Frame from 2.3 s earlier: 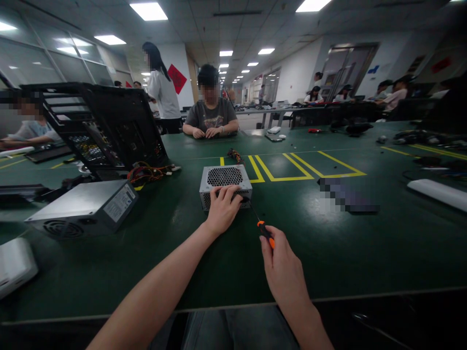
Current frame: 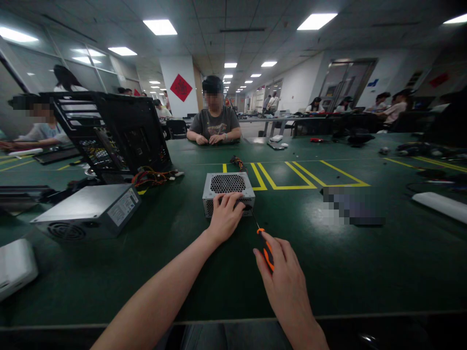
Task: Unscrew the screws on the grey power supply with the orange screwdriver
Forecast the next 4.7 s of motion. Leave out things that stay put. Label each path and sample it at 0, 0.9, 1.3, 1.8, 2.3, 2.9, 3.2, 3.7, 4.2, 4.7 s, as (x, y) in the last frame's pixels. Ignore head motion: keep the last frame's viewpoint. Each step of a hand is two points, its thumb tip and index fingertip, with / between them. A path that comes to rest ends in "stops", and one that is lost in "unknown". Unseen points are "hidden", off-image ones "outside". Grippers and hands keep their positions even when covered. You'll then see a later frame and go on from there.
orange and black screwdriver: (263, 236) (265, 235) (265, 234) (263, 235) (262, 235) (263, 236) (263, 235) (264, 235) (275, 242) (271, 246)
left hand: (242, 210)/(244, 208) (242, 210)/(244, 207) (242, 209)/(245, 207) (243, 209)/(245, 206) (244, 210)/(249, 205) (243, 209)/(246, 207) (243, 209)/(246, 206) (243, 210)/(246, 207) (249, 217)/(251, 219) (249, 210)/(253, 219)

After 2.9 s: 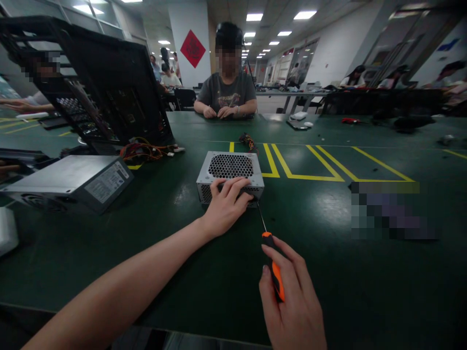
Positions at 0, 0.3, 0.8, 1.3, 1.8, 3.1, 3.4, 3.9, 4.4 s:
orange and black screwdriver: (269, 241) (268, 241) (269, 240) (284, 254) (277, 257) (269, 254) (271, 246) (270, 243) (270, 240)
left hand: (246, 200)/(250, 198) (246, 200)/(251, 197) (245, 201)/(251, 198) (252, 213)/(254, 214) (253, 203)/(258, 215) (253, 208)/(256, 212) (251, 207)/(257, 208) (246, 200)/(255, 205) (247, 200)/(256, 204)
right hand: (268, 270)/(262, 246) (268, 270)/(261, 246) (268, 269)/(263, 245) (289, 289)/(281, 266) (286, 293)/(276, 271) (270, 283)/(265, 258) (272, 272)/(268, 249) (271, 266)/(267, 245) (270, 263)/(265, 243)

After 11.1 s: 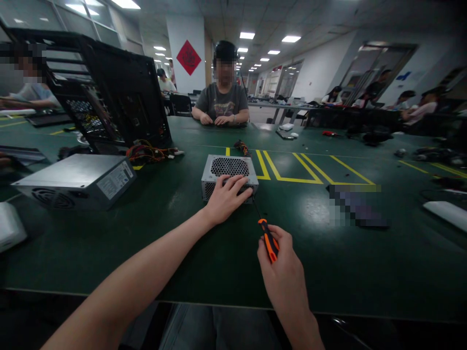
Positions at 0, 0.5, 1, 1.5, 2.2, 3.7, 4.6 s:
right hand: (263, 239)/(266, 226) (265, 237)/(267, 233) (266, 237)/(266, 230) (266, 235)/(268, 225) (266, 237)/(261, 224) (278, 240)/(268, 228) (269, 244)/(260, 232)

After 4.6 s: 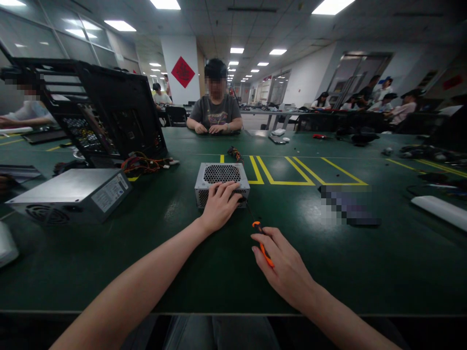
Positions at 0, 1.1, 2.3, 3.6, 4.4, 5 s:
right hand: (260, 248)/(252, 236) (267, 242)/(262, 237) (266, 242)/(262, 241) (262, 244)/(255, 232) stops

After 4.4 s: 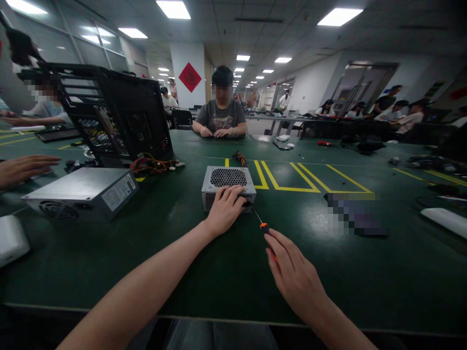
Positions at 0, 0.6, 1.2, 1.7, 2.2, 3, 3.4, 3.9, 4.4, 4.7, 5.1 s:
right hand: (271, 252)/(264, 237) (271, 252)/(263, 239) (267, 256)/(257, 243) (273, 252)/(262, 238) (270, 255)/(259, 245) (269, 252)/(265, 241) (268, 256)/(259, 245) (271, 252)/(262, 240) (270, 252)/(262, 243) (269, 254)/(261, 243) (267, 260)/(253, 253)

